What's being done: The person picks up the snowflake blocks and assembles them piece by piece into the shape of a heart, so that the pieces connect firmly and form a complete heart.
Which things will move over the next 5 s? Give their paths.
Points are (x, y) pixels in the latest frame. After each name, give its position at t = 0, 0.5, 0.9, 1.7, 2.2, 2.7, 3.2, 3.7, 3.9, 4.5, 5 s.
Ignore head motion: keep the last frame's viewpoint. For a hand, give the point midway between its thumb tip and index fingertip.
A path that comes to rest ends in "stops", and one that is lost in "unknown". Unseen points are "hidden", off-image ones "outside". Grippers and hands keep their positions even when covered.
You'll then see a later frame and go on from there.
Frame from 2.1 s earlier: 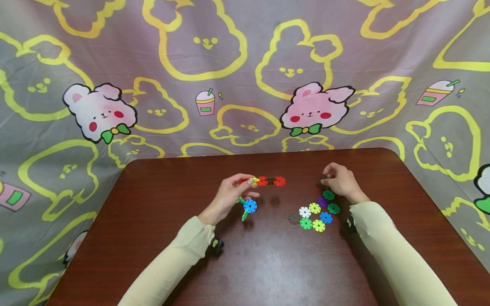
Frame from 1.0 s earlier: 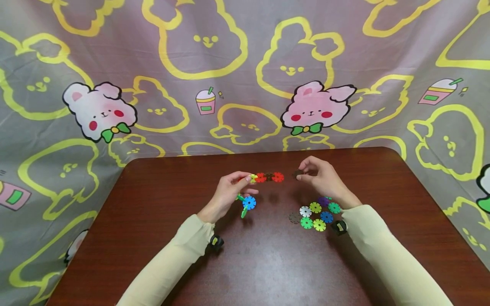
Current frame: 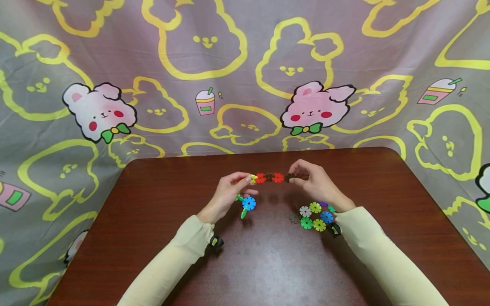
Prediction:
dark brown snowflake block: (289, 178) (288, 178) (287, 178) (286, 180) (285, 177) (289, 175) (290, 174) (289, 175) (285, 174) (274, 163) (273, 161)
right hand: (290, 178) (289, 178) (288, 179) (285, 181) (284, 179) (287, 177) (289, 176) (289, 177) (292, 180) (292, 217) (287, 217)

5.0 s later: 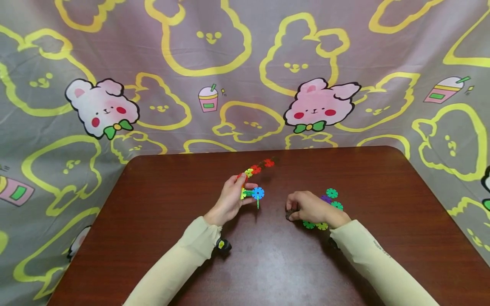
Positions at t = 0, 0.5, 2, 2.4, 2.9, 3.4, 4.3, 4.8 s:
multicolored snowflake block chain: (249, 173) (247, 167) (244, 166) (242, 167) (244, 167) (243, 167) (242, 170) (239, 174)
dark brown snowflake block: (276, 159) (270, 151) (265, 150) (260, 149) (261, 151) (261, 151) (261, 155) (257, 159)
gray-brown snowflake block: (289, 215) (269, 210) (263, 201) stops
right hand: (290, 216) (271, 206) (263, 200) (265, 198) (265, 198) (265, 198) (265, 195) (290, 199)

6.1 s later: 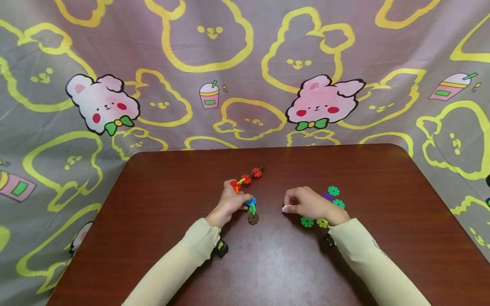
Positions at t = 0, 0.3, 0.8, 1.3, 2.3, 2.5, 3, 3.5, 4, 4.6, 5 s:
white snowflake block: (286, 208) (274, 214) (266, 215) (262, 214) (257, 213) (256, 214) (257, 213) (255, 214) (255, 214) (254, 215) (253, 217)
left hand: (243, 189) (242, 187) (235, 186) (233, 204) (245, 221) (245, 221) (246, 222) (245, 222) (248, 220) stops
right hand: (286, 211) (274, 216) (267, 217) (263, 215) stops

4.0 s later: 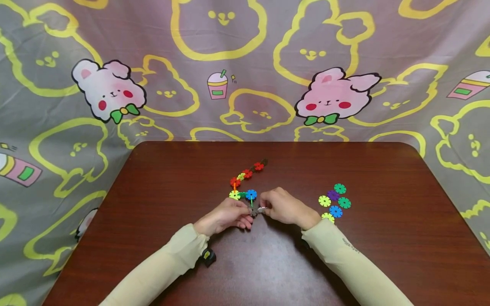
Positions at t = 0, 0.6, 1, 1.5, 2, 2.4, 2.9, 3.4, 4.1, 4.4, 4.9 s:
gray-brown snowflake block: (253, 212) (254, 212) (255, 213) (251, 217) (251, 220) (246, 221) (246, 220) (246, 220) hidden hidden hidden
white snowflake block: (261, 209) (260, 210) (258, 213) (259, 216) (258, 219) (254, 221) (254, 219) (254, 218) stops
yellow snowflake block: (325, 201) (325, 201) (325, 201) (325, 201) (325, 201) (323, 200) (321, 203) (322, 201) (287, 204) (275, 211) (268, 214)
left hand: (252, 214) (255, 214) (255, 216) (252, 222) (250, 225) (245, 226) (245, 220) (240, 215) (254, 219) stops
right hand: (263, 211) (264, 211) (265, 212) (273, 208) (316, 198) (318, 199) (317, 201) (320, 203) (289, 204) (275, 212) (268, 212)

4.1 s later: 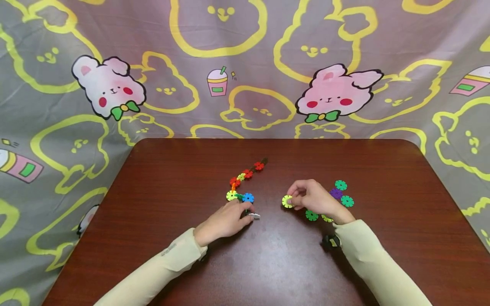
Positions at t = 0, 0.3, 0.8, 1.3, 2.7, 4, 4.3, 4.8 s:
yellow snowflake block: (287, 201) (275, 209) (268, 211) (266, 211) (260, 213) (256, 216) stops
dark green snowflake block: (340, 184) (340, 184) (340, 184) (340, 184) (340, 184) (338, 184) (325, 182) (273, 207)
right hand: (289, 202) (275, 209) (268, 210) (266, 210) (297, 189) (337, 186) (326, 184) (275, 208)

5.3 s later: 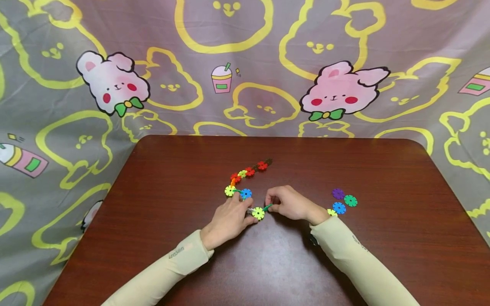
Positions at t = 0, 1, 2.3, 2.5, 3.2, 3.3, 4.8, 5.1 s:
yellow snowflake block: (258, 213) (257, 212) (256, 212) (255, 213) (244, 213) stops
dark green snowflake block: (267, 207) (265, 207) (263, 207) (263, 208) (254, 209) stops
purple snowflake block: (338, 194) (338, 194) (338, 194) (338, 194) (338, 193) (338, 193) (306, 185) (290, 192)
left hand: (253, 218) (253, 217) (253, 217) (252, 218) (243, 218) stops
right hand: (268, 209) (266, 208) (263, 210) (271, 202) (337, 192) (337, 192) (308, 186) (291, 191)

